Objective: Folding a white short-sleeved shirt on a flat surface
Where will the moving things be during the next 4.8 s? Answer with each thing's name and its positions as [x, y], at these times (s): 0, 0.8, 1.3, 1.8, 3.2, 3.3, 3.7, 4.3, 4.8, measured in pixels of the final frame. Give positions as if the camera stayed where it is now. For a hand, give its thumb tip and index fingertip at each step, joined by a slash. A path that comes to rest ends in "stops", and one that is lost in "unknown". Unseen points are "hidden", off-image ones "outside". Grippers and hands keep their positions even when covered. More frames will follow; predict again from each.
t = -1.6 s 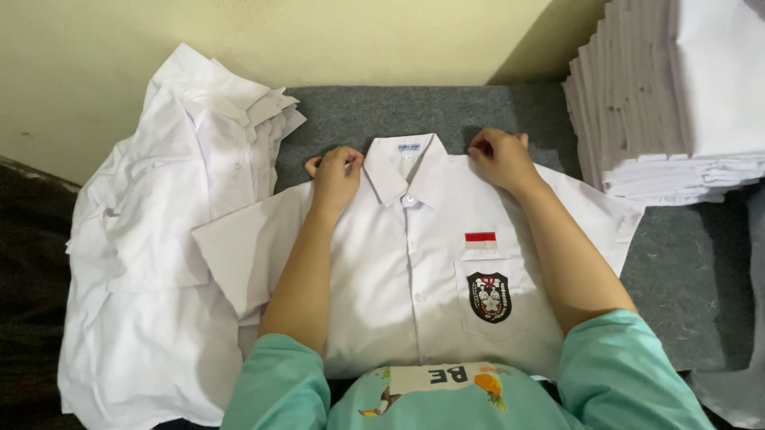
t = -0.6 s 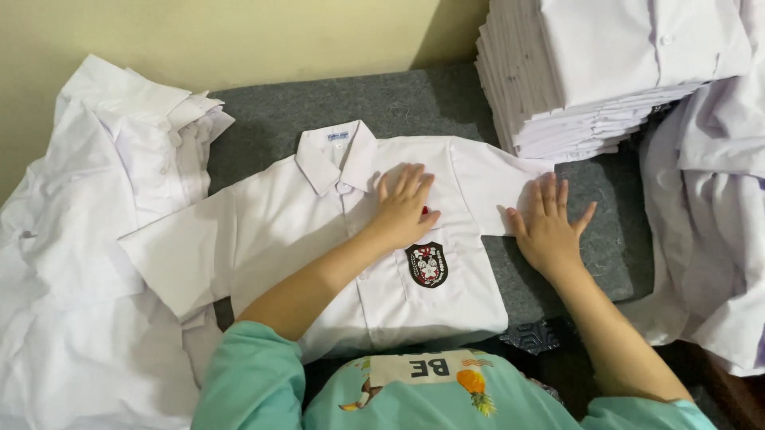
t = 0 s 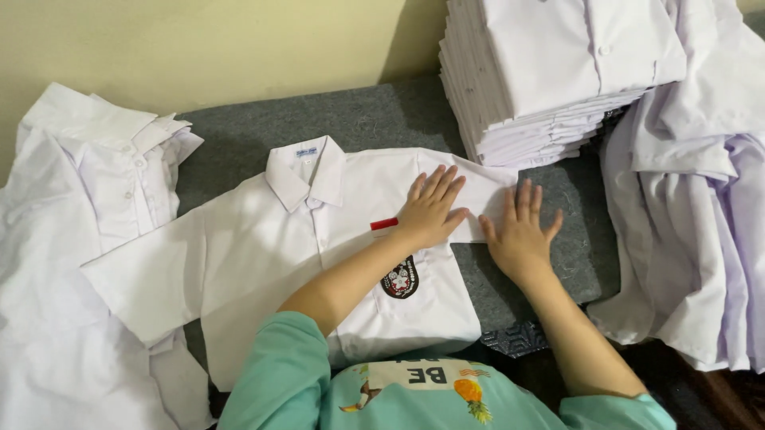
white short-sleeved shirt with badge: [329, 260] [329, 260] [329, 260] [329, 260] [300, 280] [298, 277] [299, 261] [276, 282] [276, 282]
left hand: [467, 213]/[462, 180] [409, 273]/[400, 227] [272, 297]/[243, 268] [233, 286]/[197, 263] [172, 248]/[178, 263] [161, 219]/[164, 236] [185, 196]/[171, 181] [335, 293]/[327, 249] [337, 294]/[324, 251]
right hand: [484, 217]/[508, 193] [488, 226]/[514, 199] [369, 286]/[380, 245] [376, 275]/[387, 244] [432, 210]/[436, 190] [426, 182]/[430, 161] [402, 156]/[403, 131] [334, 279]/[325, 253] [422, 236]/[454, 212]

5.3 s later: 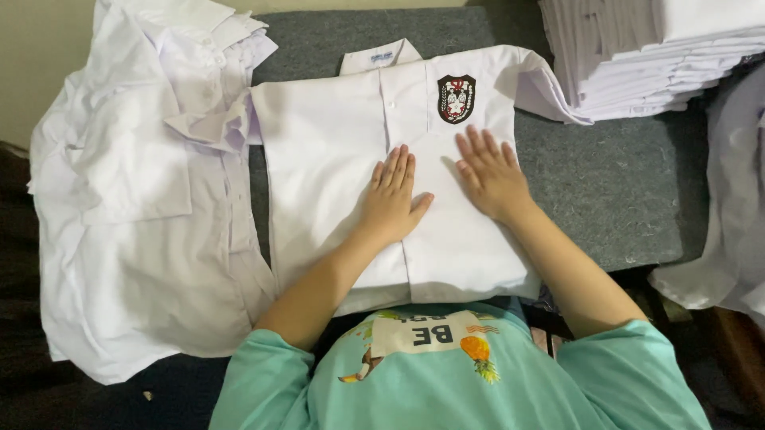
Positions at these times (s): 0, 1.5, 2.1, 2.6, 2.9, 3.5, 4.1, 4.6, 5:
left hand: [431, 200]/[411, 159] [452, 235]/[438, 195] [432, 252]/[429, 214] [377, 220]/[364, 187] [330, 208]/[307, 174] [390, 199]/[375, 167] [387, 206]/[376, 168] [302, 201]/[272, 172] [375, 264]/[362, 225]
right hand: [457, 163]/[457, 137] [493, 237]/[504, 200] [446, 239]/[457, 203] [388, 240]/[393, 199] [372, 241]/[377, 201] stops

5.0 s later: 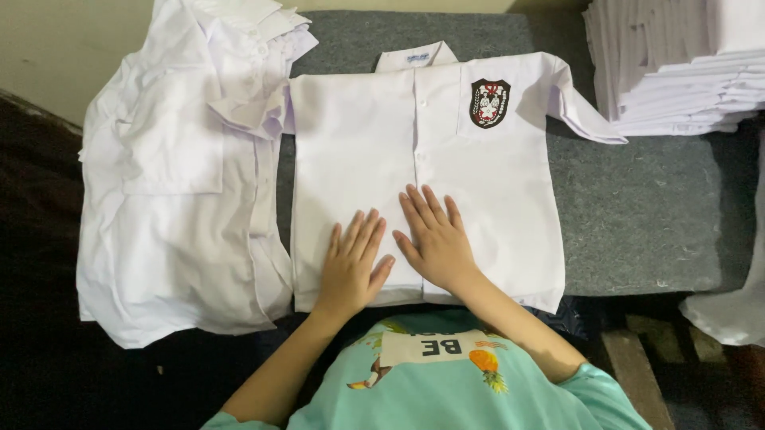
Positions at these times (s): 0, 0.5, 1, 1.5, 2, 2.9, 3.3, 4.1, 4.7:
white short-sleeved shirt with badge: [421, 170] [421, 170] [420, 174] [422, 181] [425, 176] [441, 154] [462, 185] [450, 177] [394, 328]
left hand: [394, 261]/[385, 221] [321, 275]/[312, 251] [318, 293]/[306, 303] [318, 305]/[317, 303] [279, 243]/[285, 238] [339, 253]/[338, 251] [352, 243]/[357, 230] [300, 127]/[298, 137] outside
right hand: [394, 235]/[401, 196] [407, 234]/[412, 196] [555, 266]/[581, 268] [554, 270]/[563, 254] [594, 251]/[589, 244] [614, 201]/[617, 198] [639, 234]/[659, 196] [498, 268]/[499, 264] [655, 279]/[643, 280]

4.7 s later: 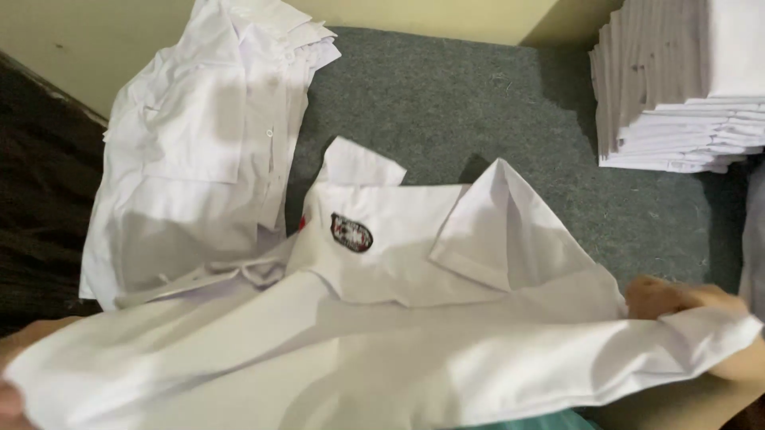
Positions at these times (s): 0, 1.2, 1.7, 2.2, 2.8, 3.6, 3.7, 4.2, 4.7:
white short-sleeved shirt with badge: [394, 322] [444, 119] [408, 120] [408, 142] [414, 150] [428, 170] [433, 185] [419, 193] [417, 198]
left hand: [132, 390]/[104, 388] [375, 117]/[344, 138] [234, 105]/[255, 102] [234, 143]/[243, 149] [245, 138]/[241, 156] [246, 208]/[233, 235] [257, 244]/[254, 275] [232, 227]/[231, 245] [314, 197]/[292, 170]
right hand: [647, 303]/[636, 303] [563, 170]/[574, 161] [573, 158]/[570, 141] [563, 215]/[554, 209] [563, 277]/[567, 274] [638, 272]/[643, 262] [646, 277]/[650, 269] [604, 303]/[614, 284] [600, 284]/[616, 280]

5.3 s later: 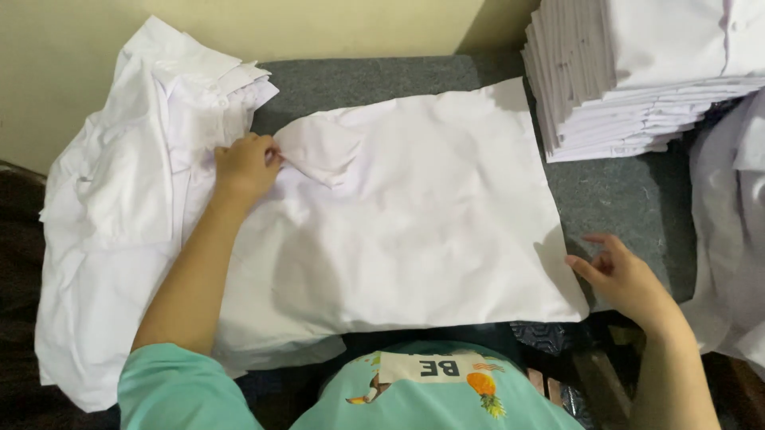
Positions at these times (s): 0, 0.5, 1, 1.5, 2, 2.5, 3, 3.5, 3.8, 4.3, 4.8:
white short-sleeved shirt with badge: [388, 221] [384, 217] [384, 201] [383, 204] [370, 193] [367, 201] stops
left hand: [278, 156]/[276, 156] [252, 103]/[240, 86] [262, 62]/[240, 37] [231, 81]/[218, 88] [211, 58]/[200, 71] [333, 142]/[307, 124] [295, 145]/[272, 124] [365, 128]/[344, 118] [308, 130]/[288, 116] [307, 141]/[278, 129] [305, 205]/[280, 184]
right hand: [571, 262]/[583, 245] [494, 150]/[495, 138] [487, 113]/[495, 108] [499, 85]/[511, 83] [507, 53]/[516, 64] [392, 129]/[406, 102] [478, 108]/[501, 91] [372, 145]/[374, 123] [443, 104]/[453, 86] [462, 117]/[484, 88] [433, 185]/[441, 155]

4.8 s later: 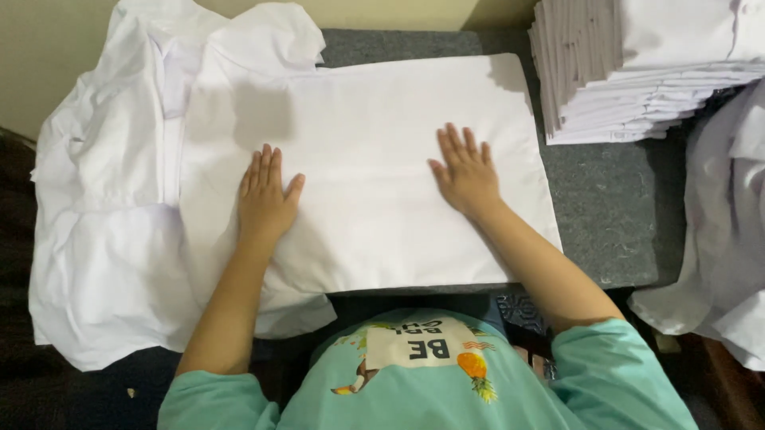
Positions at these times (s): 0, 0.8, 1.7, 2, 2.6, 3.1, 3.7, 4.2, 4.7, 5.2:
white short-sleeved shirt with badge: [365, 177] [365, 177] [353, 179] [356, 177] [344, 174] [344, 174] [355, 175] [356, 174] [346, 163] [343, 168]
left hand: [301, 177]/[277, 155] [430, 261]/[417, 218] [520, 259]/[540, 228] [527, 267]/[550, 239] [415, 178]/[405, 178] [393, 185]/[389, 171] [541, 292]/[554, 267] [494, 199]/[500, 186] [544, 164]/[544, 141] [520, 134]/[541, 109]
right hand: [430, 162]/[439, 133] [458, 224]/[485, 185] [520, 216]/[510, 222] [510, 193]/[495, 192] [456, 233]/[471, 185] [506, 150]/[506, 144] [558, 146]/[532, 161] [520, 162]/[528, 157] [535, 159]/[529, 173] [532, 152]/[531, 153]

